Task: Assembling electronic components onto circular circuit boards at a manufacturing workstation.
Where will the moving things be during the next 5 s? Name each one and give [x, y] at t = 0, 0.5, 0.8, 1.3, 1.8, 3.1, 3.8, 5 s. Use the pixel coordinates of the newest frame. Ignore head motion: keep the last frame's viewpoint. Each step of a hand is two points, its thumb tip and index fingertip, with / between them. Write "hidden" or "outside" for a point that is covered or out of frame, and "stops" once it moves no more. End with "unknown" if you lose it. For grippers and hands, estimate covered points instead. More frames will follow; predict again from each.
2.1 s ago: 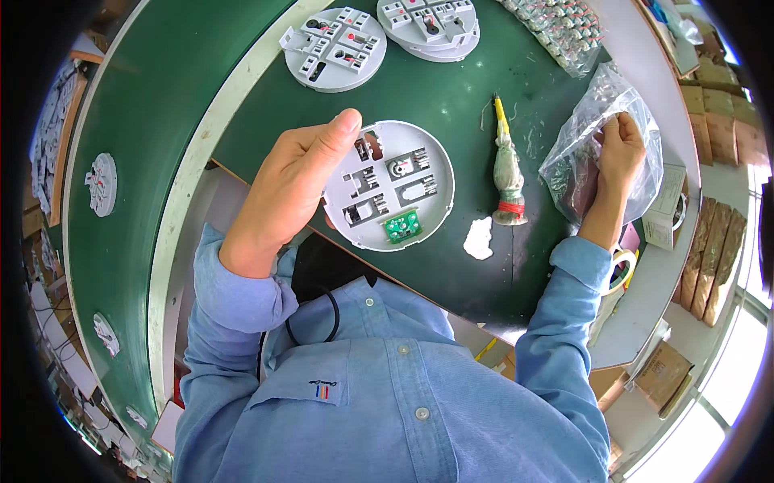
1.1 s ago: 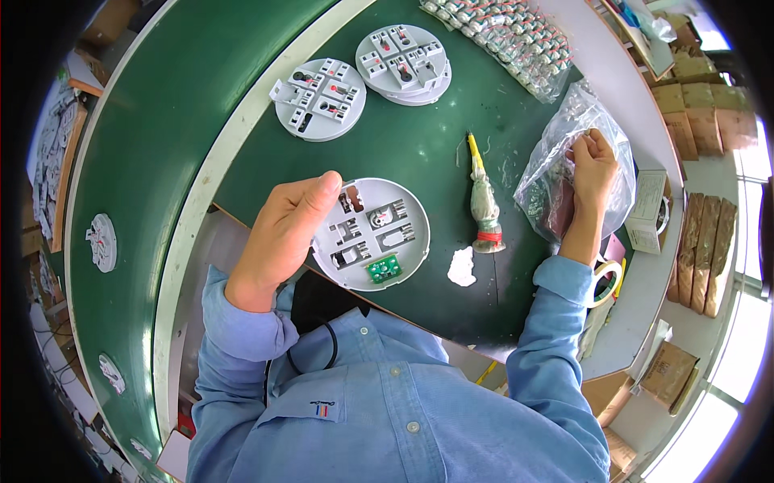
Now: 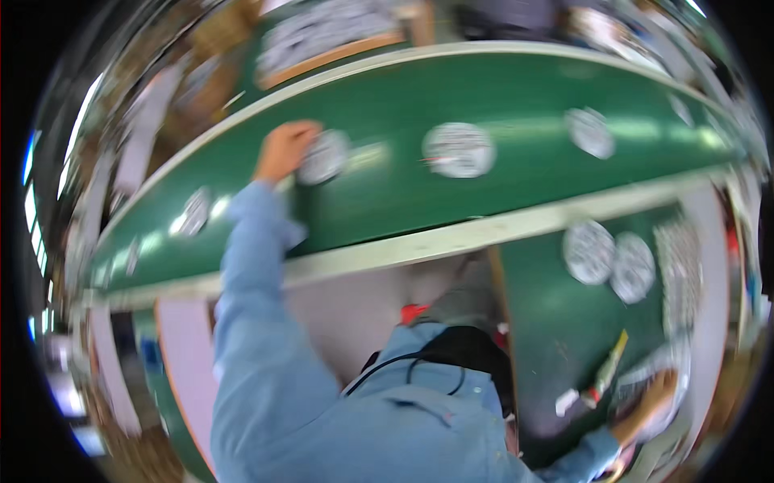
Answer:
round gray plastic socket plate: [322, 156] [562, 330] [570, 327] [563, 328] [563, 327] [565, 322] [567, 323] [575, 319]
left hand: [307, 134]/[309, 132] [552, 299]/[556, 295] [551, 322]/[574, 297] [535, 351]/[578, 305] [564, 174]/[555, 115] [537, 342]/[575, 294] [536, 340]/[579, 298] [545, 337]/[585, 281]
right hand: [659, 366]/[664, 361] [654, 365]/[662, 364] [655, 381]/[663, 378] [560, 351]/[573, 343] [561, 344]/[571, 343] [670, 258]/[684, 257] [626, 325]/[639, 300] [560, 333]/[566, 312]

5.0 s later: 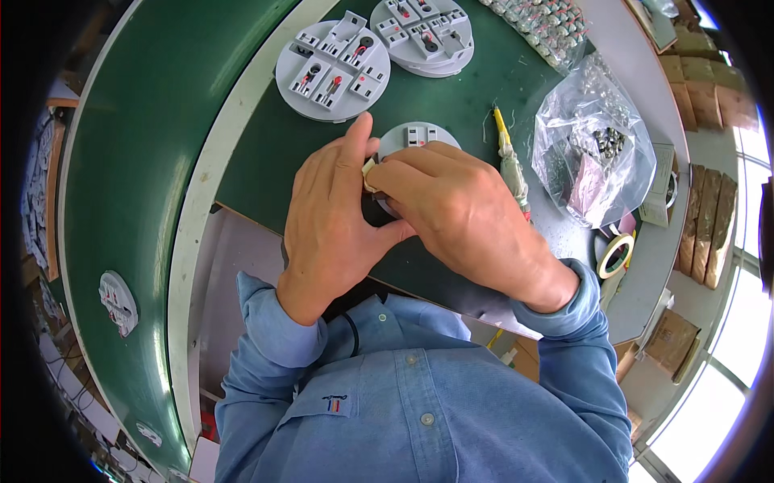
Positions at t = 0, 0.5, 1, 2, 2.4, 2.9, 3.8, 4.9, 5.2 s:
round gray plastic socket plate: [417, 163] [412, 157] [409, 165] [407, 152] [411, 146] [418, 150] [412, 152] [403, 193] [399, 196]
glue tube with yellow nozzle: [512, 169] [512, 169] [516, 171] [480, 159] [463, 158] [509, 152] stops
left hand: [405, 214]/[370, 115] [398, 205]/[367, 114] [397, 212]/[367, 117] [397, 200]/[369, 109] [396, 194]/[375, 105] [421, 169]/[433, 132] [396, 207]/[402, 122] [370, 128]/[369, 200] [361, 135]/[365, 198]
right hand: [405, 210]/[381, 183] [396, 208]/[375, 189] [517, 204]/[536, 173] [444, 171]/[464, 129] [433, 170]/[449, 134] [548, 169]/[558, 151] [583, 110]/[589, 106] [591, 107]/[598, 103] [591, 105]/[595, 103]

